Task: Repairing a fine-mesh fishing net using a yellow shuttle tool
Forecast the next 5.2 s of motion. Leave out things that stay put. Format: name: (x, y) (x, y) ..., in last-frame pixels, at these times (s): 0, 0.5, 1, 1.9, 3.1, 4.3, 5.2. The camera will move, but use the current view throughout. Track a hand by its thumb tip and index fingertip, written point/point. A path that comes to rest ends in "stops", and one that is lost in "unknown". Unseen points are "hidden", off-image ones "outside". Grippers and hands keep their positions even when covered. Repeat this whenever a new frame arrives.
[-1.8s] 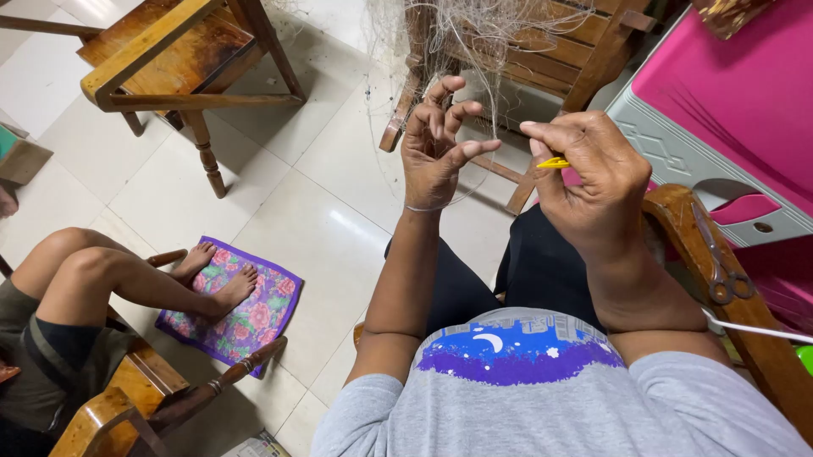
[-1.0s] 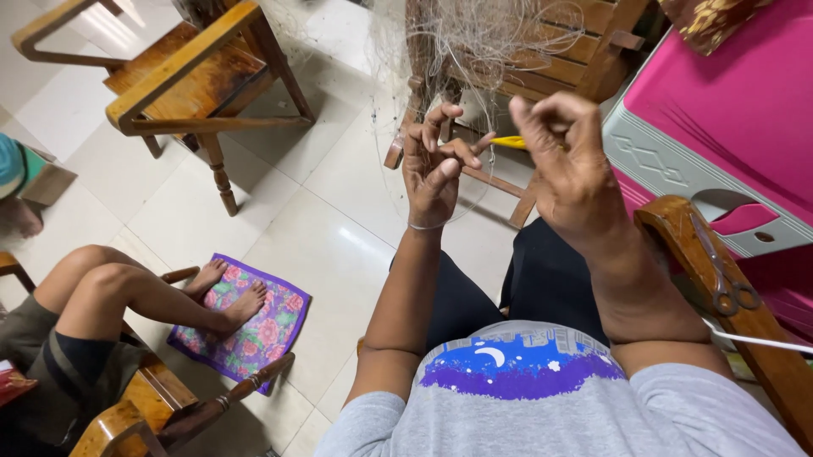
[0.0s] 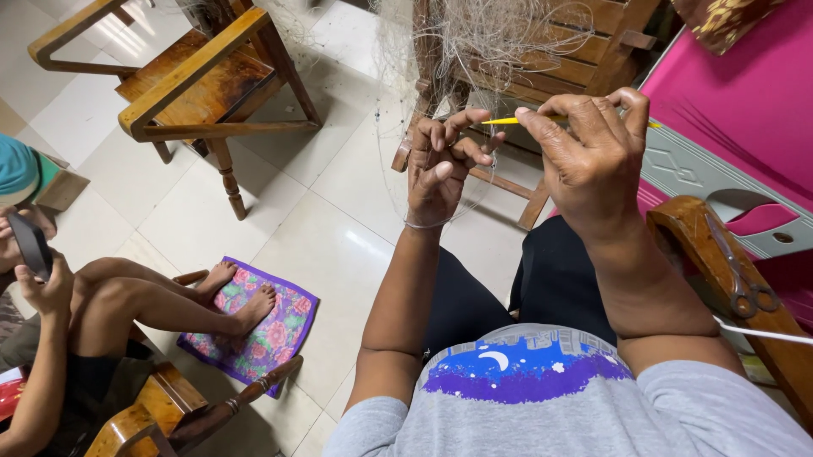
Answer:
yellow netting shuttle: (559, 121) (555, 126) (531, 136) (424, 278) (474, 69) (503, 176) (544, 209)
fine-mesh fishing net: (480, 38) (468, 47) (468, 54) (460, 57) (419, 63) (434, 60) (447, 62)
left hand: (450, 163)/(441, 151) (448, 165)/(440, 154) (454, 176)/(440, 151) (459, 161)/(416, 161) (429, 140)/(410, 157) (449, 138)/(421, 171) (423, 162)/(420, 166)
right hand: (544, 108)/(517, 114) (546, 114)/(517, 116) (514, 126)/(491, 126) (417, 301)/(405, 297) (449, 98)/(433, 106) (453, 169)/(448, 165) (475, 210)/(461, 210)

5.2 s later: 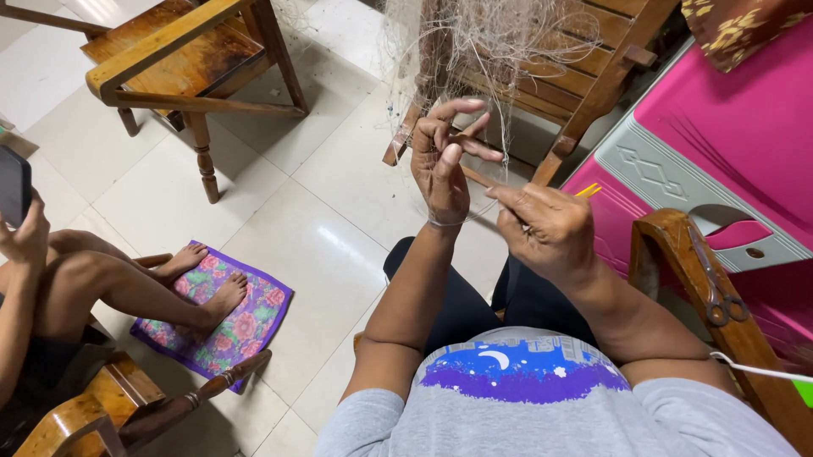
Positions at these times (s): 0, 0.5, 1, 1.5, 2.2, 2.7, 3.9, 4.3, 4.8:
yellow netting shuttle: (574, 199) (604, 199) (540, 211) (546, 212) (567, 118) (528, 136) (642, 116) (589, 214) (598, 103)
fine-mesh fishing net: (490, 41) (503, 34) (507, 35) (501, 41) stops
left hand: (451, 143)/(443, 149) (450, 144)/(453, 140) (507, 155)/(462, 140) (479, 143)/(441, 138) (485, 162)/(465, 144) (471, 162)/(472, 144) (477, 130)/(455, 139) (483, 133)/(461, 140) (477, 128)/(460, 154)
right hand: (502, 196)/(487, 195) (528, 197)/(511, 193) (534, 219)/(514, 183) (541, 209)/(526, 181) (519, 132)/(529, 127) (511, 137)/(536, 139) (621, 114)/(617, 77) (566, 216)/(543, 202) (510, 176)/(510, 104)

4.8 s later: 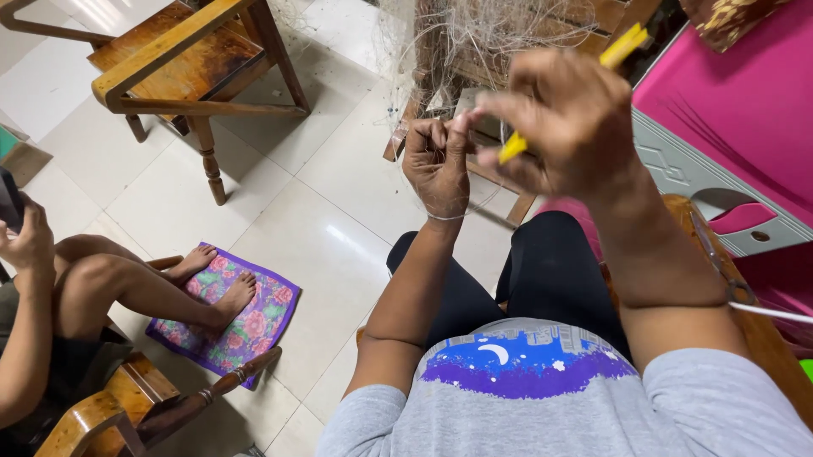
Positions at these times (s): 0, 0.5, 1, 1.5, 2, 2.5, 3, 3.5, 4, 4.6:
yellow netting shuttle: (572, 91) (554, 55) (501, 97) (461, 211) (546, 188) (578, 266) (562, 274) (562, 268) (547, 171) (511, 144)
left hand: (462, 121)/(446, 148) (452, 121)/(442, 141) (456, 131)/(460, 124) (461, 110)/(443, 130) (444, 119)/(429, 130) (427, 124)/(422, 122) (468, 151)/(464, 83) (451, 156)/(457, 142) (379, 202)/(438, 174) (378, 201)/(451, 171)
right hand: (487, 167)/(487, 96) (506, 73)/(507, 61) (454, 129)/(435, 107) (450, 257)/(435, 267) (518, 196)/(518, 167) (528, 277)/(514, 275) (531, 258)/(516, 255) (535, 254)/(522, 255) (557, 164)/(532, 118) (495, 141)/(491, 129)

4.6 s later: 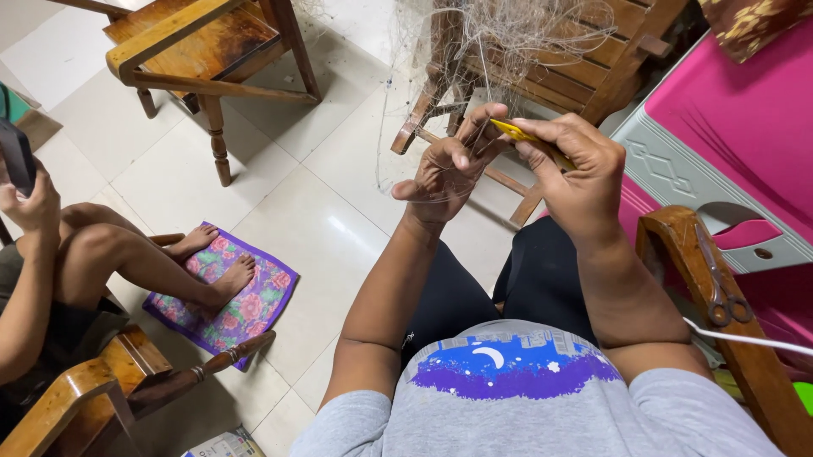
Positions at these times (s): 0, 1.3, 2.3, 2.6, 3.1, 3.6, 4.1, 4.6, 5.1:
yellow netting shuttle: (531, 140) (561, 115) (536, 122) (546, 129) (549, 126) (547, 120) (556, 124) (538, 138) (529, 166)
fine-mesh fishing net: (498, 36) (513, 32) (516, 34) (517, 36) (521, 18) (509, 27) (508, 22) (512, 22) (500, 27)
left hand: (392, 188)/(467, 164) (395, 187)/(457, 164) (432, 153)/(477, 170) (450, 166)/(495, 172) (450, 169)/(485, 165) (444, 161)/(483, 158) (379, 125)/(437, 93) (455, 142)/(462, 140) (444, 182)/(455, 172)
right hand: (515, 136)/(513, 123) (532, 109)/(504, 113) (521, 131)/(503, 128) (509, 118)/(507, 119) (510, 112)/(501, 113) (501, 111)/(500, 111) (506, 115)/(512, 110) (482, 138)/(487, 136) (477, 165)/(480, 161)

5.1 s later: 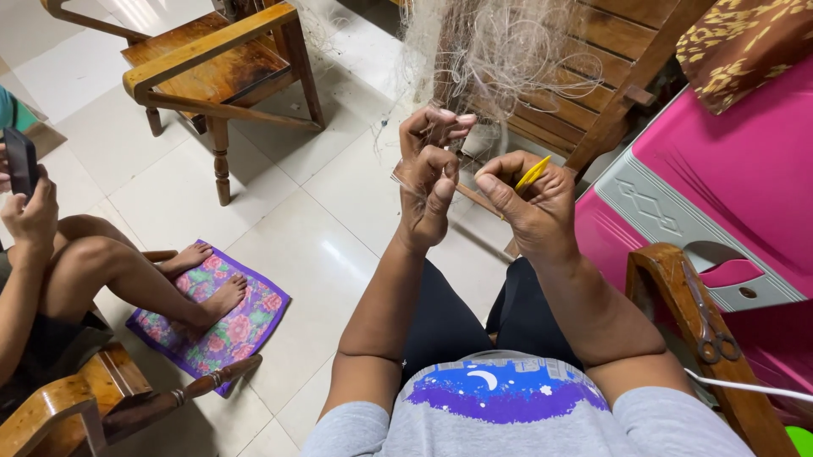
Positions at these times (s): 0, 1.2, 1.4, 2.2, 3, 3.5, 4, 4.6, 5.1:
yellow netting shuttle: (526, 180) (521, 157) (484, 133) (483, 148) (489, 166) (496, 169) (502, 174) (490, 167) (480, 171)
fine-mesh fishing net: (503, 56) (498, 54) (500, 50) (492, 60) (503, 59) (498, 57) (509, 57) (517, 66) (517, 71)
left hand: (450, 187)/(459, 182) (393, 183)/(413, 189) (377, 187)/(397, 188) (351, 166)/(367, 172) (428, 152)/(382, 156) (414, 172)/(387, 168) (399, 182)/(395, 174) (422, 180)/(434, 186) (448, 183)/(456, 188)
right hand: (478, 178)/(481, 175) (477, 148)/(476, 144) (445, 128)/(419, 127) (431, 137)/(427, 138) (430, 152)/(432, 151) (445, 158)/(446, 164) (494, 182)/(500, 155) (481, 166)/(480, 157) (471, 170)/(475, 164)

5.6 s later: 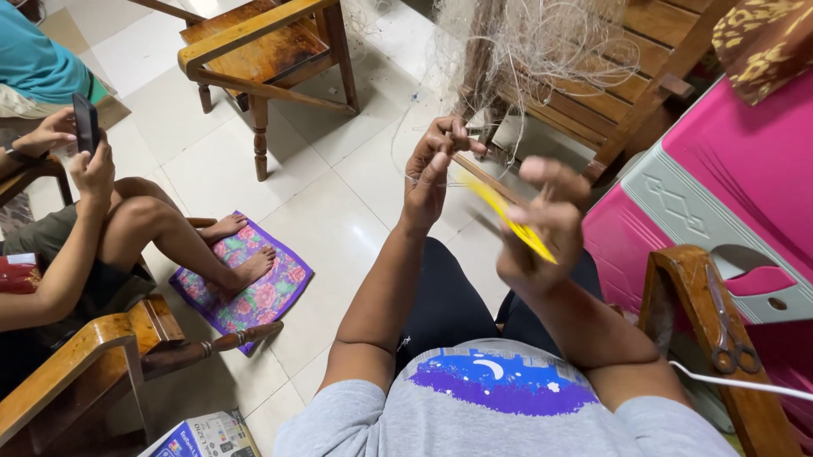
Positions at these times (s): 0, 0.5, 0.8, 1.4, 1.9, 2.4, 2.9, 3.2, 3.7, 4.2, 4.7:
yellow netting shuttle: (511, 218) (504, 211) (486, 207) (467, 239) (451, 243) (448, 241) (505, 193) (497, 104) (435, 52) (445, 44) (438, 60)
fine-mesh fishing net: (536, 48) (532, 49) (528, 51) (519, 46) (511, 46) (512, 45) (513, 48) (523, 47) (539, 46) (546, 27) (534, 33)
left hand: (440, 157)/(446, 166) (418, 149)/(425, 160) (413, 154)/(420, 169) (410, 150)/(403, 158) (424, 141)/(405, 162) (426, 143)/(406, 166) (416, 137)/(398, 159) (418, 135)/(396, 154) (406, 130)/(384, 149) (414, 119)/(390, 141) (408, 122)/(386, 142)
right hand: (497, 218)/(507, 217) (498, 211)/(483, 202) (479, 215)/(459, 201) (454, 239)/(438, 223) (442, 241)/(421, 223) (437, 236)/(419, 219) (493, 206)/(482, 167) (486, 71)/(441, 98) (427, 34)/(436, 70) (432, 44)/(439, 76) (421, 123)/(405, 114)

